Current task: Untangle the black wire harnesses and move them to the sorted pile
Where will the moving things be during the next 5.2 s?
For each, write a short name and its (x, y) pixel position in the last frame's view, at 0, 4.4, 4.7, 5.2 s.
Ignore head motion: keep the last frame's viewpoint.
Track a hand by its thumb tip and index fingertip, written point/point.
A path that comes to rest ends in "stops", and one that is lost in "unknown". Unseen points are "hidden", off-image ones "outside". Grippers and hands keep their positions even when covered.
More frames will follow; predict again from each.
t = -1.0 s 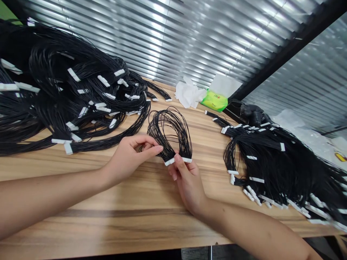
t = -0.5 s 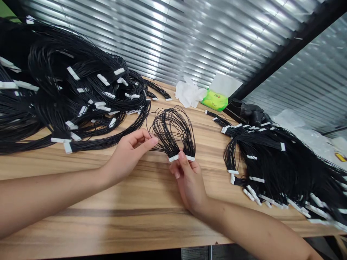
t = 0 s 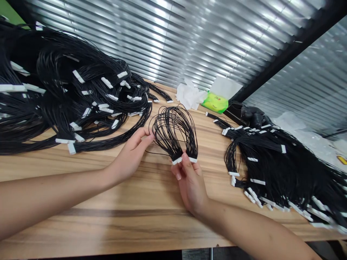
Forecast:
black wire harness with white connectors: (175, 134) (167, 136) (172, 132) (175, 132)
left hand: (153, 135)/(154, 140) (160, 133)/(159, 128) (157, 136)/(158, 125) (163, 149)/(164, 149)
right hand: (185, 152)/(181, 158) (178, 155)/(174, 161) (181, 152)/(178, 161) (181, 150)/(176, 160)

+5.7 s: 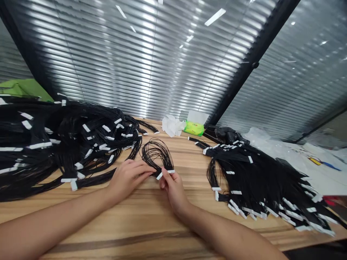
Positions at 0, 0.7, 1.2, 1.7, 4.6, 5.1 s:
black wire harness with white connectors: (158, 157) (155, 155) (161, 154) (151, 157) (131, 175) (130, 175)
left hand: (150, 172)/(154, 171) (149, 170)/(149, 169) (144, 174)/(142, 173) (137, 166)/(140, 165) unknown
right hand: (164, 167)/(163, 177) (157, 167)/(159, 170) (171, 163)/(169, 163) (165, 173)/(168, 180) (148, 183)/(146, 191) (148, 183)/(145, 188)

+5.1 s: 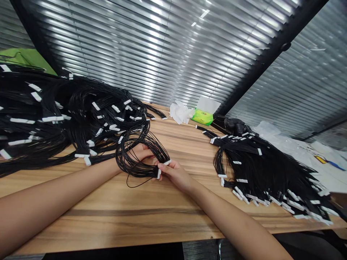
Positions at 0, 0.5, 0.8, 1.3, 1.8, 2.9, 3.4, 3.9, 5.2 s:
black wire harness with white connectors: (141, 155) (142, 155) (144, 154) (156, 142) (167, 134) (166, 139) (166, 141) (165, 141) (159, 146)
right hand: (159, 164)/(155, 168) (159, 164)/(155, 168) (160, 161)/(158, 166) (168, 153)/(165, 157) (173, 149)/(171, 154) (171, 149)/(169, 155) (169, 150)/(167, 154) (168, 150)/(167, 154) (169, 159)/(164, 166)

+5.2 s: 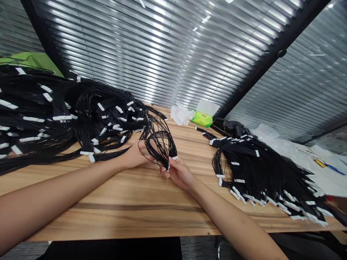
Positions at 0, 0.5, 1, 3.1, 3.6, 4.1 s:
black wire harness with white connectors: (159, 144) (158, 152) (155, 155) (150, 150) (143, 156) (142, 157)
right hand: (169, 157)/(164, 164) (173, 167)/(171, 176) (173, 164)/(174, 173) (166, 158)/(164, 160) (159, 163)/(155, 166) (159, 164)/(154, 169)

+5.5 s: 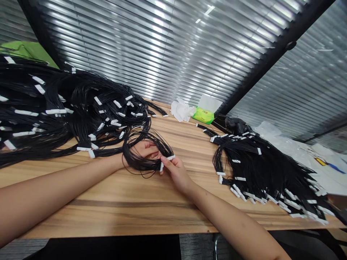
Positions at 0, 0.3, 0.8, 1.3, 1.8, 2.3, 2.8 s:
black wire harness with white connectors: (146, 152) (167, 136) (168, 136) (168, 136) (164, 139) (167, 137) (161, 139)
left hand: (164, 150)/(156, 154) (162, 148)/(163, 141) (151, 138)/(153, 133) (161, 150)/(166, 148) (162, 151)/(161, 151) (163, 158)/(157, 159) (154, 140)/(153, 144)
right hand: (163, 156)/(158, 163) (175, 146)/(170, 150) (175, 145)/(170, 148) (173, 146)/(171, 155) (167, 148)/(167, 155) (172, 146)/(169, 150) (172, 147)/(173, 153)

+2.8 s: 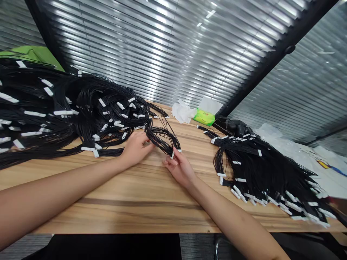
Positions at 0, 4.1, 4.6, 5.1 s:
black wire harness with white connectors: (163, 139) (139, 164) (140, 164) (148, 153)
left hand: (156, 141)/(154, 145) (160, 153)/(163, 157) unknown
right hand: (173, 147)/(175, 154) (159, 163)/(155, 167) (159, 162)/(154, 167) (165, 155)/(161, 158)

